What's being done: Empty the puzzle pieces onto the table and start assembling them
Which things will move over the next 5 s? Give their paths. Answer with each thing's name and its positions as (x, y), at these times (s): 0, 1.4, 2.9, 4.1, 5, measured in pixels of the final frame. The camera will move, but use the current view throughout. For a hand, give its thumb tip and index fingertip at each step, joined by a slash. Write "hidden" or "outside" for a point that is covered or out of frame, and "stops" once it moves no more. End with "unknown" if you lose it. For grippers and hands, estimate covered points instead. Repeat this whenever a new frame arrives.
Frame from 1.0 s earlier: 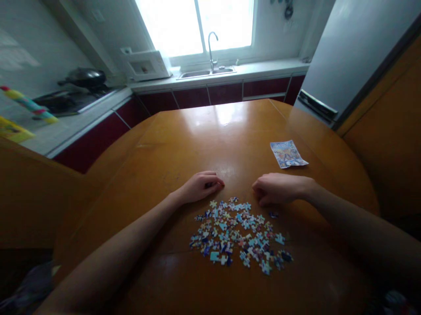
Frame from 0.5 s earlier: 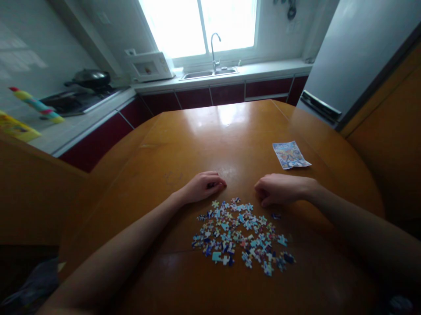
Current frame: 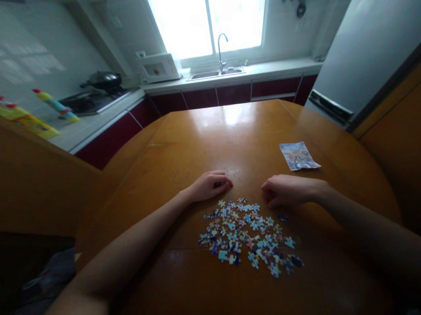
right hand: (273, 208)/(274, 205) (273, 208)/(274, 205) (273, 208)/(273, 203) (275, 213)/(277, 209) (265, 229)/(272, 211)

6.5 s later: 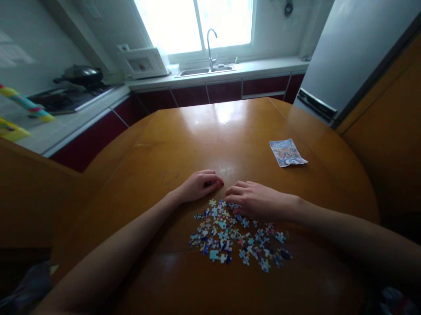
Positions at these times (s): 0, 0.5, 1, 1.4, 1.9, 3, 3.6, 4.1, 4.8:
left hand: (220, 184)/(223, 186) (220, 185)/(223, 187) (220, 185)/(223, 186) (220, 185)/(223, 187) (220, 185)/(223, 187) (220, 185)/(223, 187) (220, 185)/(223, 186) (220, 187)/(223, 188) (237, 252)/(228, 250)
right hand: (233, 213)/(228, 207) (230, 216)/(226, 210) (226, 227)/(228, 219) (233, 189)/(238, 194) (243, 178)/(249, 183) stops

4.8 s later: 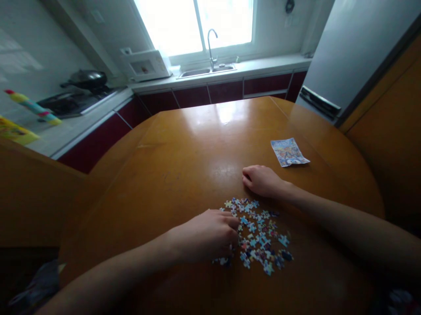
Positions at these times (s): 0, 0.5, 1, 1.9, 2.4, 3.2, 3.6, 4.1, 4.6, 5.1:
white and purple puzzle piece: hidden hidden (219, 183) (223, 184) (222, 185) (222, 185) (223, 186) (224, 194) stops
left hand: (238, 253)/(229, 250) (230, 259)/(227, 261) (218, 181)/(214, 182) (223, 187)/(220, 185) (221, 182)/(222, 184) (222, 185)/(221, 185) (221, 187)/(222, 186) (224, 199)/(221, 196) (223, 196)/(220, 194) (224, 199)/(223, 196)
right hand: (244, 177)/(248, 182) (244, 177)/(248, 182) (244, 177)/(249, 182) (234, 202)/(231, 205) (227, 216)/(216, 217) (217, 260)/(198, 234) (222, 215)/(217, 218) (236, 173)/(235, 184) (233, 185)/(230, 187) (228, 198)/(229, 200)

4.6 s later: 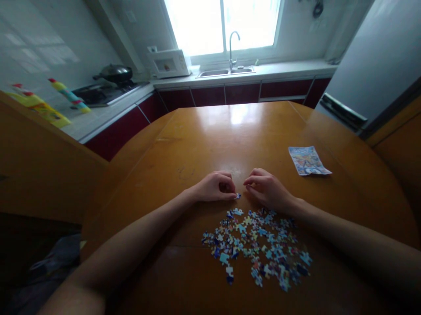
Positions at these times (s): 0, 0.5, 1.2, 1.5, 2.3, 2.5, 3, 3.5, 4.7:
left hand: (237, 197)/(233, 194) (238, 200)/(236, 197) (237, 201)/(235, 197) (237, 200)/(236, 197) (238, 189)/(238, 192) stops
right hand: (248, 187)/(244, 188) (241, 199)/(242, 201) (240, 199)/(242, 202) (240, 199)/(242, 201) (256, 177)/(256, 181) stops

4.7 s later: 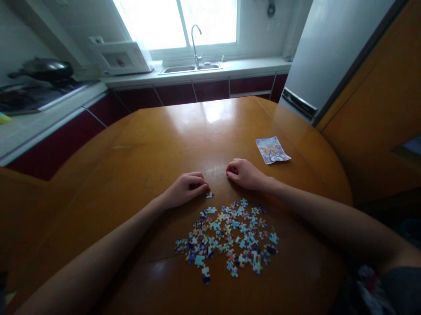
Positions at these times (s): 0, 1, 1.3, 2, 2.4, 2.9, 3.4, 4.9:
left hand: (208, 187)/(209, 191) (208, 187)/(210, 192) (208, 186)/(210, 191) (208, 187)/(210, 192) (208, 187)/(209, 192) (200, 176)/(204, 176) (201, 176)/(205, 179) (202, 177)/(205, 180)
right hand: (228, 174)/(227, 177) (228, 174)/(228, 176) (228, 174)/(228, 176) (228, 174)/(227, 177) (231, 193)/(229, 196) (255, 243)/(258, 250) (243, 201)/(242, 203) (241, 176)/(246, 177)

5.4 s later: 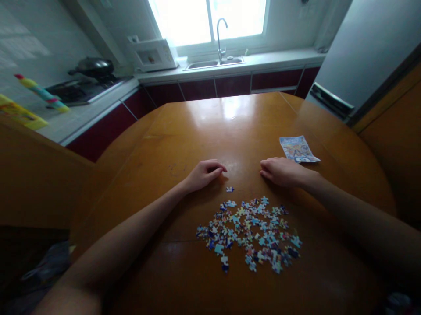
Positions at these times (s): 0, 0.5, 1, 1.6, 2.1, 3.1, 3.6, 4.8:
pinkish multicolored puzzle piece: hidden hidden hidden (255, 200) (258, 192) stops
right hand: (262, 173)/(267, 175) (262, 173)/(267, 175) (262, 173)/(268, 175) (258, 197)/(258, 199) (266, 195)/(268, 193) (279, 208)/(279, 199) (285, 214)/(282, 201) (277, 216)/(276, 214)

